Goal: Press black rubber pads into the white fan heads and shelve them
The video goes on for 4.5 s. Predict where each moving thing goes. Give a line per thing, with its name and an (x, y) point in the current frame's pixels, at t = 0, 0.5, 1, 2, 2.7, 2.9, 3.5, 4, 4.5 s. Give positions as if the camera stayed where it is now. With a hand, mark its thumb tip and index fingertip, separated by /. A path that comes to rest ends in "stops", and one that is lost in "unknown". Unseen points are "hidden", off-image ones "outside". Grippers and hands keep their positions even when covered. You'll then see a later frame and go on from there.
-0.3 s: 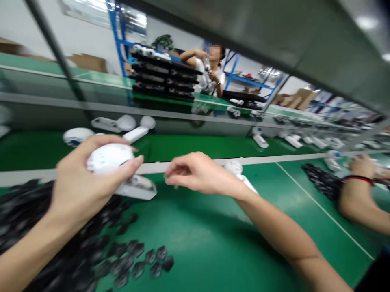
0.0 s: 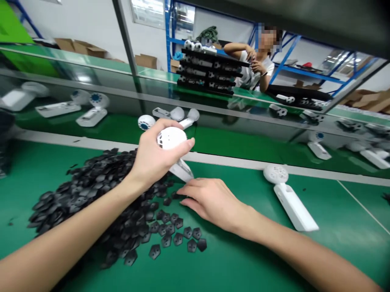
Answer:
white handheld fan: (177, 154) (175, 152) (176, 158) (192, 185) (191, 184) (192, 185) (193, 188) stops
black pentagonal rubber pad: hidden (183, 145) (167, 134) (183, 151) (184, 149) (184, 149) (189, 152) (188, 149) (191, 152)
left hand: (196, 139)/(182, 133) (187, 126)/(185, 133) (174, 125)/(174, 130) (187, 142)/(185, 149) (192, 137)/(188, 144) (189, 140)/(187, 146) (193, 138)/(191, 148) (194, 137)/(192, 146) (193, 135)/(192, 145)
right hand: (182, 203)/(177, 200) (178, 193)/(178, 200) (195, 164)/(192, 169) (185, 167)/(189, 171) (184, 170)/(189, 173) (187, 170)/(193, 174) (182, 176)/(193, 179) (186, 172)/(195, 178) (181, 176)/(198, 176)

